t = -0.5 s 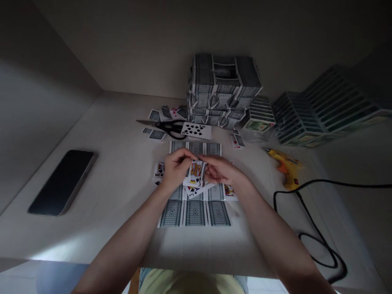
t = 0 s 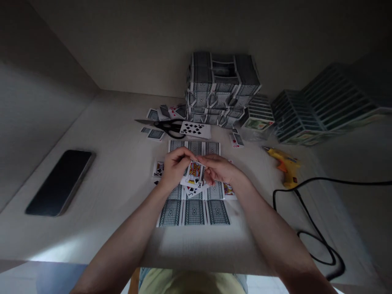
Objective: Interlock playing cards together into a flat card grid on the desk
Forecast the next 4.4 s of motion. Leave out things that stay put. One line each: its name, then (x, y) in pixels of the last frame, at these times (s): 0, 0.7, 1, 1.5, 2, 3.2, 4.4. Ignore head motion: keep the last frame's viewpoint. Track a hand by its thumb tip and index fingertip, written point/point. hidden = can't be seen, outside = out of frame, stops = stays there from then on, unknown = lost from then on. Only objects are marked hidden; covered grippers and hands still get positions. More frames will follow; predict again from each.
king of spades playing card: (194, 172) (191, 165) (190, 164) (190, 164) (192, 164) (190, 161) (194, 156)
jack playing card: (195, 189) (196, 184) (195, 183) (194, 178) (195, 180) (197, 177) (195, 170)
left hand: (191, 159)/(195, 161) (195, 148)/(191, 156) (192, 147)/(189, 156) (191, 146)/(186, 156) (193, 152)/(187, 159) (185, 146)/(183, 157) (192, 149)/(190, 154)
right hand: (198, 158)/(195, 170) (193, 153)/(195, 163) (192, 155)/(191, 162) (194, 157)/(189, 159) (194, 156)/(194, 166) (197, 154)/(193, 156) (193, 156)/(196, 157)

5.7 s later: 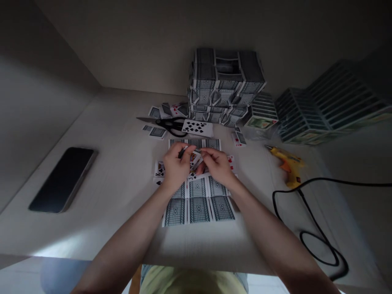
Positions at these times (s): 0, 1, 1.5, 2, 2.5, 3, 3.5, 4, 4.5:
jack playing card: (197, 173) (199, 165) (199, 165) hidden hidden hidden hidden hidden hidden
left hand: (192, 147)/(191, 151) (196, 149)/(194, 140) (192, 148)/(194, 140) (195, 151)/(196, 148) (193, 151)/(197, 146) (196, 152)/(199, 148) (195, 150)/(195, 146) stops
right hand: (200, 152)/(195, 154) (204, 146)/(206, 153) (204, 147)/(205, 153) (205, 152)/(201, 152) (207, 152)/(202, 154) (205, 152)/(202, 149) (204, 152)/(201, 156) (203, 153)/(201, 157) (204, 153)/(203, 158)

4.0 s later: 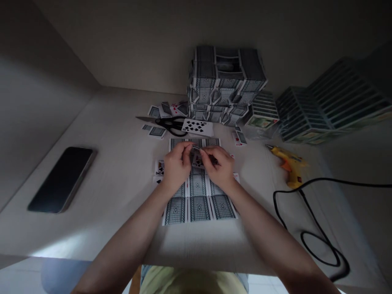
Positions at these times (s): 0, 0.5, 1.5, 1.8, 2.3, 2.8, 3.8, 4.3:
king of spades playing card: (197, 156) (198, 156) (199, 152) (196, 154) (196, 155) (199, 150) (190, 146) (187, 146)
left hand: (190, 147)/(194, 146) (191, 148)/(195, 146) (193, 149)/(196, 144) (190, 149)/(192, 146) (189, 151)/(197, 148) (195, 148)/(200, 144) (195, 148)/(192, 140) (192, 146)/(188, 140)
right hand: (203, 153)/(201, 156) (204, 153)/(203, 158) (201, 150)/(204, 145) (203, 149)/(202, 149) (202, 147)/(200, 150) (201, 147)/(203, 148) (199, 149)/(196, 147) (199, 149)/(196, 147)

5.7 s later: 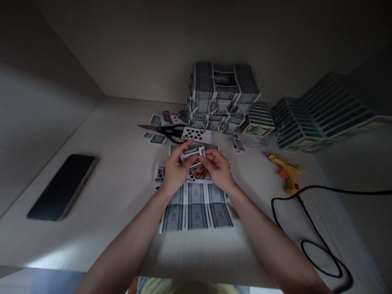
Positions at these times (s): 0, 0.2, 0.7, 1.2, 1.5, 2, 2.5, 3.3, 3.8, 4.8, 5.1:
king of spades playing card: (194, 154) (194, 153) (195, 155) (196, 150) (191, 148) (190, 156) (190, 160) (191, 162) (190, 163) stops
jack playing card: (198, 174) (198, 174) (199, 171) (200, 174) (197, 179) (196, 184) stops
left hand: (196, 155)/(192, 141) (197, 155)/(190, 145) (197, 156)/(193, 150) (190, 150)/(190, 149) (186, 148)/(187, 143) (184, 151)/(184, 150) (183, 155)/(183, 156) (185, 156)/(184, 154) (183, 157)/(183, 161) (185, 157)/(187, 157) (185, 157)/(187, 157)
right hand: (200, 157)/(204, 156) (201, 156)/(204, 156) (204, 154)/(202, 146) (204, 153)/(208, 153) (198, 158)/(203, 158) (196, 158)/(194, 153) (198, 155)/(198, 161) stops

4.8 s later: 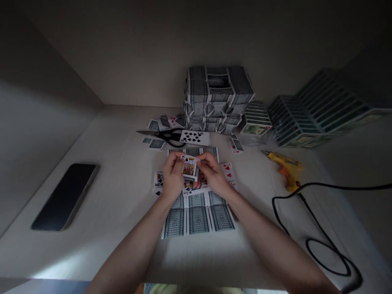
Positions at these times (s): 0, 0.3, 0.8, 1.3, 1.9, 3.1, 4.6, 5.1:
left hand: (183, 161)/(185, 160) (184, 160)/(186, 160) (181, 162)/(187, 164) (183, 164)/(190, 167) (192, 157)/(192, 164) (191, 154)/(195, 160) (194, 162)/(192, 168) (189, 158)/(193, 160)
right hand: (197, 161)/(196, 162) (196, 162)/(196, 163) (199, 162)/(193, 161) (194, 161)/(192, 181) (195, 159)/(192, 171) (196, 164)/(195, 174) (194, 164)/(195, 177) (196, 163)/(195, 174)

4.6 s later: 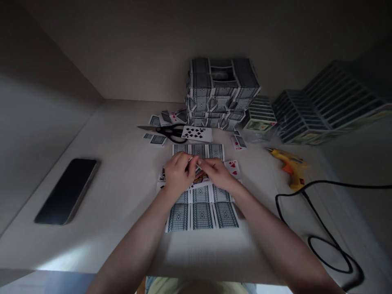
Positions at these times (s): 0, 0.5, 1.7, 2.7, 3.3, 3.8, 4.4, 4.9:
king of spades playing card: (195, 166) (195, 165) (198, 160) (197, 162) (198, 161) (193, 161) (199, 148) (195, 153)
left hand: (195, 159)/(194, 165) (191, 155)/(195, 157) (193, 156)/(196, 154) (197, 157)/(196, 161) (193, 156)/(196, 155) (186, 154)/(191, 154) (193, 154)/(192, 145) (186, 153)/(191, 144)
right hand: (196, 160)/(197, 174) (198, 160)/(197, 170) (204, 157)/(197, 156) (204, 160)/(197, 159) (204, 158)/(197, 158) (201, 164)/(192, 157) (203, 154)/(200, 156) (196, 162)/(194, 158)

